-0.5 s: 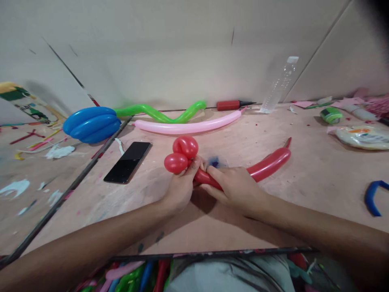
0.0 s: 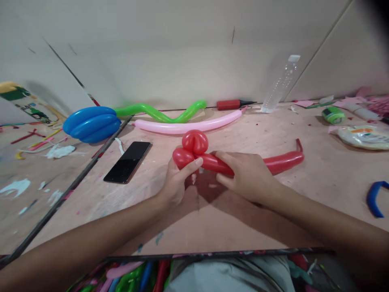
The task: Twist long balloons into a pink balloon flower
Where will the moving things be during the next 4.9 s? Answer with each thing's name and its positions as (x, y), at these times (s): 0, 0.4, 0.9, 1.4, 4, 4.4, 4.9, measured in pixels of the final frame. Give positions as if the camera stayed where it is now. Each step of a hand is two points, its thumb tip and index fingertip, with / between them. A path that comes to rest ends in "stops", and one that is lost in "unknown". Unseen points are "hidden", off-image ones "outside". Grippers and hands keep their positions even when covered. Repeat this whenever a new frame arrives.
red twisted balloon: (218, 165) (216, 167) (217, 163) (214, 155) (46, 144) stops
long pink balloon: (188, 128) (188, 128) (188, 128) (188, 128) (191, 129) (239, 150) (226, 158)
left hand: (203, 158)/(197, 157) (202, 155)/(199, 146) (195, 150)/(184, 139) (185, 141)/(173, 132) (160, 131)/(162, 124) (194, 153)/(201, 142) (180, 160)/(177, 151)
right hand: (218, 173)/(214, 161) (216, 174)/(215, 169) (216, 169)/(221, 164) (222, 164)/(230, 165) (260, 163)/(259, 167) (258, 152)/(243, 140) (255, 161)/(252, 158)

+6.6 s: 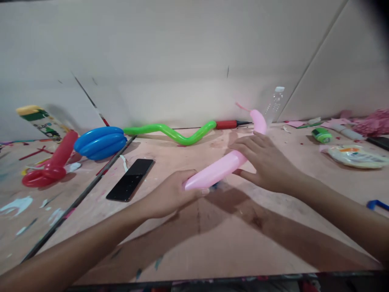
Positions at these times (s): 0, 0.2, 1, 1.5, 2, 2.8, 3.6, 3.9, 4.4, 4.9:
long pink balloon: (230, 163) (228, 159) (221, 190) (216, 191) (215, 194) (249, 184) (221, 192) (220, 190) (216, 198) (251, 181)
left hand: (211, 189)/(208, 187) (220, 183)/(215, 188) (199, 197)/(188, 194) (201, 200)/(188, 198) (200, 199)/(186, 200) (205, 206)/(198, 202) (204, 204)/(193, 195) (199, 199)/(192, 190) (201, 206)/(191, 200) (197, 205)/(192, 205)
right hand: (236, 167)/(229, 150) (231, 165)/(221, 147) (211, 198)/(217, 189) (220, 190)/(220, 193) (215, 200)/(221, 195) (212, 200)/(213, 203) (211, 204)/(218, 193) (213, 200)/(221, 191) (213, 204)/(219, 200) (217, 201)/(218, 205)

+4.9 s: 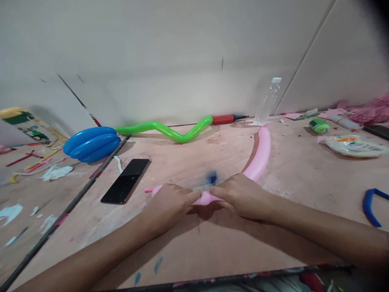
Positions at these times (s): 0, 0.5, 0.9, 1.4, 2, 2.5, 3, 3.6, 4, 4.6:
long pink balloon: (249, 175) (249, 175) (212, 178) (214, 180) (215, 186) (211, 192) (210, 191) (221, 175) (223, 170) (220, 170)
left hand: (195, 203)/(190, 203) (198, 202)/(192, 205) (179, 187)/(182, 171) (186, 189)/(183, 190) (186, 193)/(186, 193) (191, 198)/(191, 197) (192, 195)/(193, 196) (193, 192)/(182, 182) (188, 190)/(177, 182) (179, 183)/(164, 182)
right hand: (215, 198)/(217, 201) (211, 202)/(214, 201) (221, 187)/(222, 178) (222, 184)/(217, 179) (211, 197)/(215, 186) (213, 197)/(215, 195) (209, 196)/(212, 194) (235, 177)/(239, 175) (241, 171)/(243, 170) (245, 171)/(252, 169)

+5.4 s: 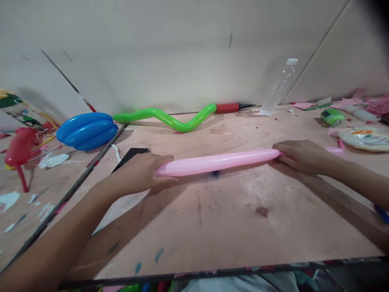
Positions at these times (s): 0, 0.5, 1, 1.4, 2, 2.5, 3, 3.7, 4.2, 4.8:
long pink balloon: (228, 161) (221, 156) (216, 149) (224, 169) (250, 166) (246, 169) (246, 166) (223, 169) (211, 178) (211, 184)
left hand: (177, 177)/(163, 175) (171, 172)/(160, 170) (167, 168)/(154, 165) (197, 186)/(181, 179) (184, 182)/(182, 184) (190, 180)/(189, 179) (192, 183)/(188, 181) (184, 182)/(180, 174) (191, 186)/(191, 183) (197, 190)/(198, 184)
right hand: (276, 155)/(281, 157) (296, 151)/(294, 153) (298, 153)/(300, 151) (233, 180)/(234, 163) (207, 179)/(208, 180) (199, 180)/(198, 180) (197, 185)/(201, 175) (223, 176)/(229, 168) (213, 181)/(219, 182) (206, 191)/(209, 184)

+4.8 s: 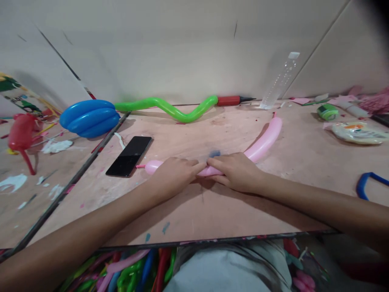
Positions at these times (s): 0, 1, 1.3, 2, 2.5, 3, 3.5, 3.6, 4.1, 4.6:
long pink balloon: (213, 170) (219, 162) (224, 156) (217, 170) (219, 170) (223, 165) (219, 165) (218, 166) (215, 174) (220, 161)
left hand: (199, 176)/(200, 170) (199, 170)/(190, 167) (197, 167)/(186, 163) (200, 179)/(194, 174) (202, 177)/(194, 171) (195, 171)/(191, 165) (201, 174)/(192, 170) (195, 172)/(191, 172) (202, 180)/(201, 176) (204, 171)/(191, 166)
right hand: (208, 176)/(211, 171) (224, 169)/(227, 161) (239, 162)/(239, 158) (210, 180)/(218, 172) (211, 179)/(219, 172) (219, 176)/(223, 165) (220, 171)/(225, 166) (223, 169)/(226, 171) (212, 181)/(215, 176) (224, 168)/(230, 163)

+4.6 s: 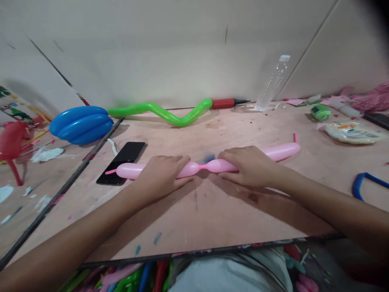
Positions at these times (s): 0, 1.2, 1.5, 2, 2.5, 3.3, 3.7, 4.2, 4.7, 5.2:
long pink balloon: (214, 165) (217, 167) (215, 164) (211, 166) (230, 169) (214, 169) (214, 163) (241, 158) (247, 164) (246, 164)
left hand: (197, 176)/(185, 171) (185, 174)/(186, 178) (194, 175)/(190, 165) (192, 178)/(190, 166) (197, 182)/(194, 158) (192, 182)/(193, 163) (172, 183)/(172, 172) (201, 180)/(199, 175) (205, 181)/(203, 181) (205, 183)/(200, 183)
right hand: (218, 173)/(224, 167) (229, 173)/(229, 167) (232, 169)/(232, 166) (210, 180)/(202, 157) (194, 214)/(195, 165) (263, 158)/(255, 146) (289, 139)/(282, 141) (209, 183)/(203, 174) (204, 183)/(207, 177) (206, 183)/(209, 181)

